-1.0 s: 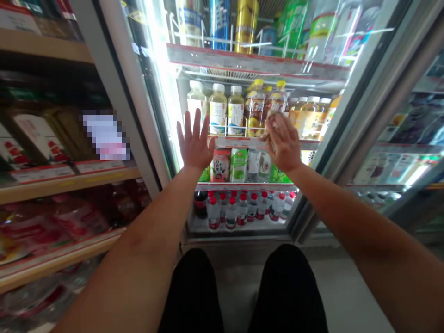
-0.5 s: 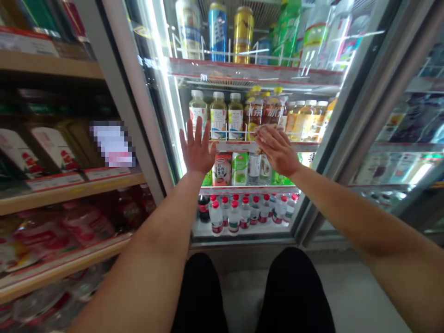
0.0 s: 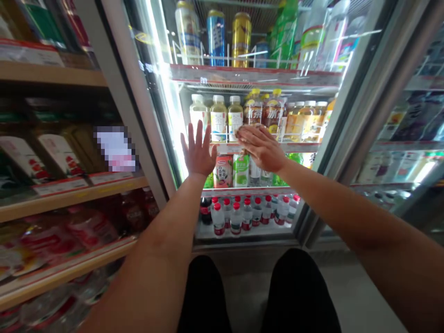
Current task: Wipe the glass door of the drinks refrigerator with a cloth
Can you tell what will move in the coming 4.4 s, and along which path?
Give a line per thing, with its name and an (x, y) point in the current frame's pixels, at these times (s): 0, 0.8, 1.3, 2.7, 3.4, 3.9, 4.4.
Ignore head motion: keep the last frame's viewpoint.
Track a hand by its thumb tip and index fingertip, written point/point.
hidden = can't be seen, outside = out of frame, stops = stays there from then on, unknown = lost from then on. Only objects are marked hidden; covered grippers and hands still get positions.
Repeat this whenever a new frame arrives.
small beige-brown cloth: (248, 136) (241, 135) (273, 121) (322, 114) (323, 98) (305, 84) (260, 102)
right hand: (248, 147)/(233, 136) (244, 144)/(229, 136) (269, 136)/(259, 121) (317, 126)/(319, 104) (308, 107)/(322, 84) (299, 97)/(292, 78) (257, 114)/(247, 93)

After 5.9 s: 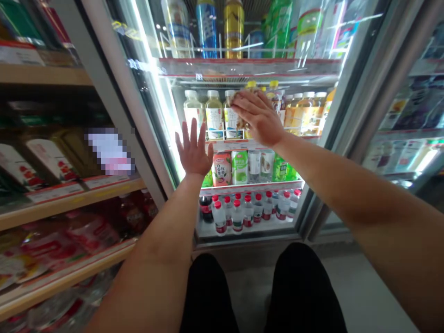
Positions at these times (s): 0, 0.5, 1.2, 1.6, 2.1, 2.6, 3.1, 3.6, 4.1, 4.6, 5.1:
small beige-brown cloth: (243, 105) (279, 107) (304, 111) (313, 113) (306, 101) (268, 104) (228, 115) (212, 118) (232, 106) (261, 97) (292, 87)
right hand: (243, 121)/(226, 107) (275, 122)/(263, 110) (302, 122)/(292, 107) (310, 122)/(304, 104) (298, 112)/(299, 88) (263, 120)/(253, 100) (227, 130)/(211, 114) (214, 131)/(194, 122) (231, 117)/(216, 102) (258, 116)/(245, 100) (286, 105)/(275, 87)

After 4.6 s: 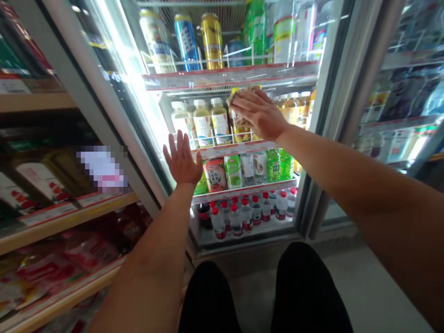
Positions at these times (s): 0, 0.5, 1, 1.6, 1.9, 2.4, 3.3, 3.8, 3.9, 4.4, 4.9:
small beige-brown cloth: (242, 103) (271, 91) (292, 87) (299, 78) (280, 77) (239, 91) (194, 123) (205, 102) (213, 93) (258, 98) (292, 96)
right hand: (242, 121)/(228, 107) (268, 108)/(255, 93) (286, 100)/(276, 81) (289, 88)/(287, 67) (271, 85)/(269, 62) (232, 105)/(221, 84) (195, 138)/(174, 134) (208, 117)/(189, 108) (215, 115)/(198, 103) (255, 114)/(241, 99) (285, 108)/(278, 86)

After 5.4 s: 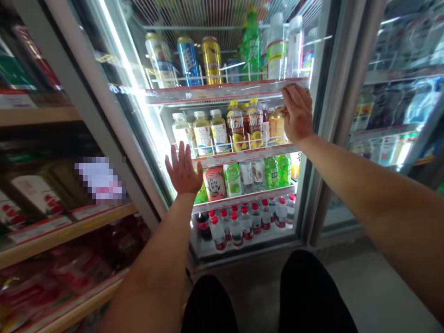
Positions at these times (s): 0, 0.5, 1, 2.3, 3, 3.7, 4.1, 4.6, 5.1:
small beige-brown cloth: (291, 99) (264, 85) (221, 110) (192, 123) (202, 113) (227, 123) (272, 134) (283, 181) (273, 173)
right hand: (286, 105)/(279, 88) (254, 96)/(248, 76) (221, 124)/(205, 110) (191, 137)/(172, 133) (203, 125)/(187, 117) (229, 133)/(214, 127) (268, 140)/(261, 128) (278, 187)/(272, 176) (270, 184)/(263, 172)

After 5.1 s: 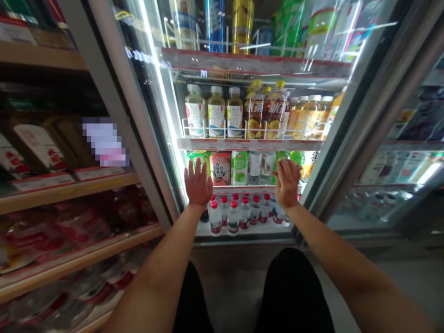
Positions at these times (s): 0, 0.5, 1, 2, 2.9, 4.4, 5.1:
small beige-brown cloth: (285, 168) (247, 176) (220, 181) (263, 189) (314, 183) (220, 172) (218, 46)
left hand: (210, 178)/(206, 163) (210, 181)/(207, 166) (211, 180)/(207, 166) (209, 180)/(205, 165) (211, 180)/(205, 165) (203, 209)/(208, 197) (190, 134)/(197, 122)
right hand: (279, 179)/(275, 166) (243, 185)/(233, 174) (216, 187)/(205, 179) (260, 199)/(250, 190) (309, 188)/(314, 176) (218, 186)/(205, 180) (207, 59)/(203, 54)

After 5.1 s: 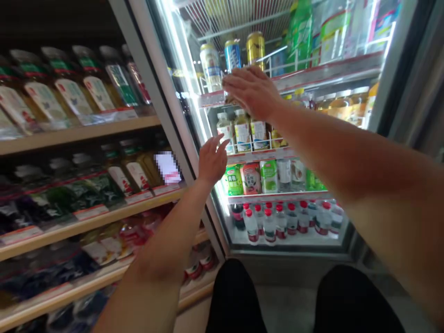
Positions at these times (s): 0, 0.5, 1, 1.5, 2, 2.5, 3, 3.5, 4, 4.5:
small beige-brown cloth: (239, 84) outside (287, 72) (300, 60) (300, 63) (301, 68) (299, 74) (295, 86) (294, 91) (315, 77)
left hand: (224, 152)/(228, 141) (212, 88)/(203, 68) (220, 88)/(204, 65) (220, 88)/(205, 65) (220, 89)/(206, 66) stops
right hand: (232, 96)/(228, 92) (317, 9)/outside (285, 85)/(269, 73) (298, 70)/(288, 51) (296, 72)/(287, 54) (297, 77)/(286, 60) (296, 83)/(283, 63) (292, 92)/(283, 71) (295, 96)/(285, 76) (313, 87)/(306, 65)

